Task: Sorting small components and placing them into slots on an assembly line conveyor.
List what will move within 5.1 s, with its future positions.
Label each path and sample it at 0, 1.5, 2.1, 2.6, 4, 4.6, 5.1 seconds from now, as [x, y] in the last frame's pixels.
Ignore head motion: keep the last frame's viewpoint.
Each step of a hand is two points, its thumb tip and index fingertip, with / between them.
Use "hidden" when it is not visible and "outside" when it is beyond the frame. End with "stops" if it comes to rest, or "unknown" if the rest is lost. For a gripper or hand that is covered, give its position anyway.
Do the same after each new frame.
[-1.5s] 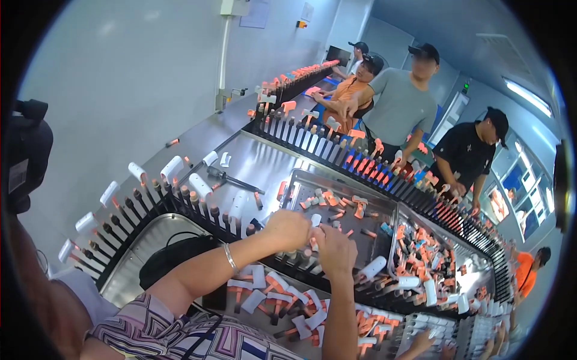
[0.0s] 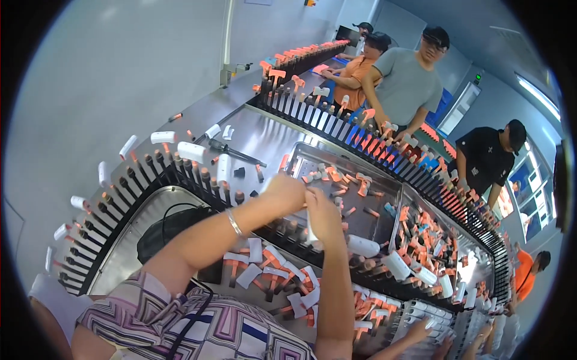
left hand: [293, 204]/[291, 201] [328, 211]/[319, 210] [369, 185]/[372, 173] [309, 201]/[309, 193] [348, 244]/[341, 247] [373, 188]/[376, 178] [339, 210]/[333, 206]
right hand: [305, 199]/[306, 193] [335, 206]/[339, 206] [398, 176]/[415, 159] [314, 209]/[322, 194] [346, 239]/[354, 228] [388, 196]/[404, 175] [346, 210]/[355, 207]

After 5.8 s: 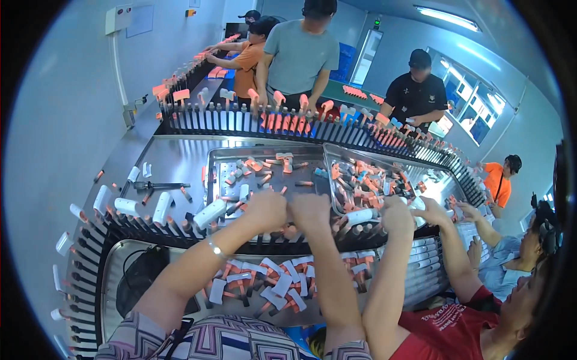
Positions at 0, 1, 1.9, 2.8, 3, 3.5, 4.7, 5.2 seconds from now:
left hand: [281, 209]/[274, 209] [285, 209]/[275, 208] [272, 179]/[273, 164] [294, 201]/[287, 196] [264, 210]/[255, 211] [308, 174]/[307, 156] [281, 201]/[272, 202] [258, 191]/[256, 178]
right hand: [292, 195]/[297, 191] [368, 184]/[378, 152] [325, 179]/[339, 143] [296, 201]/[301, 187] [273, 209]/[280, 196] [365, 142]/[378, 124] [439, 151]/[440, 133] [301, 186]/[310, 163]

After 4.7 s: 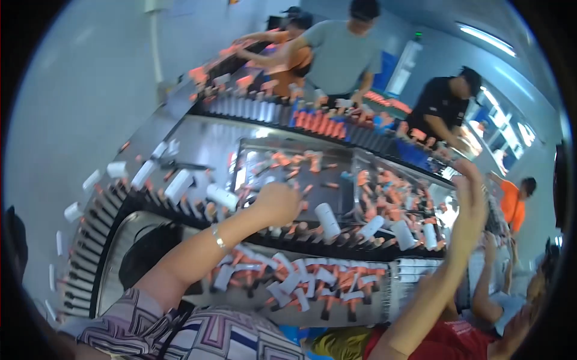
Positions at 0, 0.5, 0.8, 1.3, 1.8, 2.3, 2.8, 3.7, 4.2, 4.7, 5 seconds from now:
black handbag: [150, 254] [150, 254] [150, 254] [150, 254] [150, 254] [150, 254] [150, 254] [150, 254] [167, 258] [160, 261] [160, 255]
left hand: [299, 205]/[290, 206] [279, 192]/[279, 179] [262, 210]/[254, 207] [304, 171]/[304, 157] [301, 219]/[293, 216] [363, 233]/[359, 220] [322, 275]/[318, 252] [137, 289]/[135, 283] [158, 254]/[148, 250] [144, 240]/[141, 236] [144, 235]/[140, 230]
right hand: [458, 179]/[462, 162] [322, 194]/[333, 173] [314, 203]/[325, 196] [380, 164]/[395, 147] [315, 216]/[329, 204] [370, 228]/[374, 224] [342, 261]/[343, 244] [345, 301]/[341, 284] [333, 277]/[333, 261] [338, 268]/[343, 253] [355, 278]/[361, 266]

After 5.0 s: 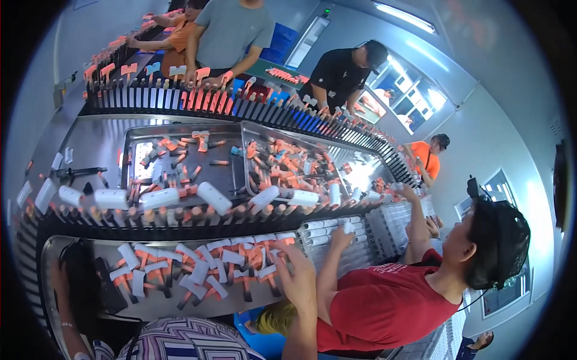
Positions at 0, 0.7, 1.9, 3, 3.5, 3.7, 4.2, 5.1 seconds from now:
black handbag: [82, 281] [62, 295] stops
right hand: [275, 260]/[278, 245] [199, 251]/[192, 226] [96, 154]/[90, 102] [66, 225]/[55, 204] [57, 176]/[59, 137] [80, 138]/[95, 111] [71, 155]/[88, 105] [133, 179]/[143, 171]

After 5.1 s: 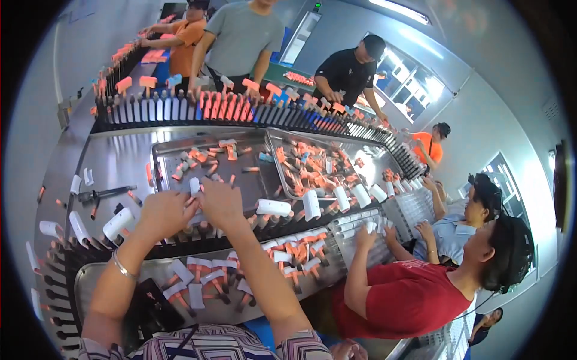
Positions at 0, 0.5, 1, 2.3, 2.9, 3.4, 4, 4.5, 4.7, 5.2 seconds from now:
left hand: [196, 207]/[186, 206] [151, 214]/[142, 200] [202, 203]/[203, 183] [61, 219]/[59, 218] [85, 215]/[85, 208] [113, 206]/[110, 201] [127, 194]/[130, 175] [99, 210]/[99, 210] [104, 191]/[105, 175] [133, 222]/[125, 193]
right hand: [199, 197]/[207, 188] [285, 223]/[333, 189] [262, 301]/[277, 284] [132, 319]/[120, 301] [94, 225]/[95, 196] [130, 199]/[138, 176] [152, 171]/[171, 143] [115, 208]/[127, 188] [136, 163]/[158, 129] [133, 201]/[144, 171]

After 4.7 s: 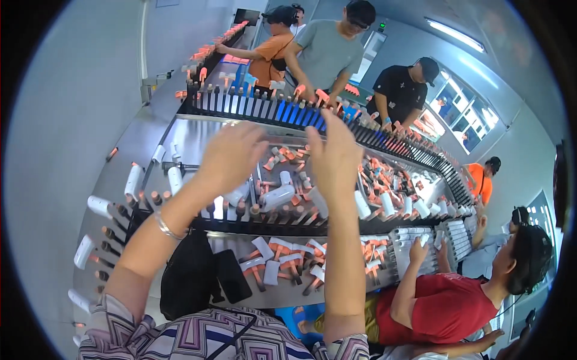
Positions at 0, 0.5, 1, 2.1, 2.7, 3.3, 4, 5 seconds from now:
left hand: [263, 151]/[260, 140] [262, 186]/[256, 162] [284, 191]/[276, 190] [368, 169]/[369, 154] [313, 193]/[306, 185] [340, 196]/[329, 199] [354, 198]/[348, 191] [345, 206]/[340, 201]
right hand: [301, 137]/[320, 119] [276, 167]/[289, 146] [294, 181]/[301, 169] [386, 154]/[390, 139] [361, 171]/[362, 158] [343, 187]/[345, 176] [354, 185]/[357, 182] [354, 186]/[354, 183]

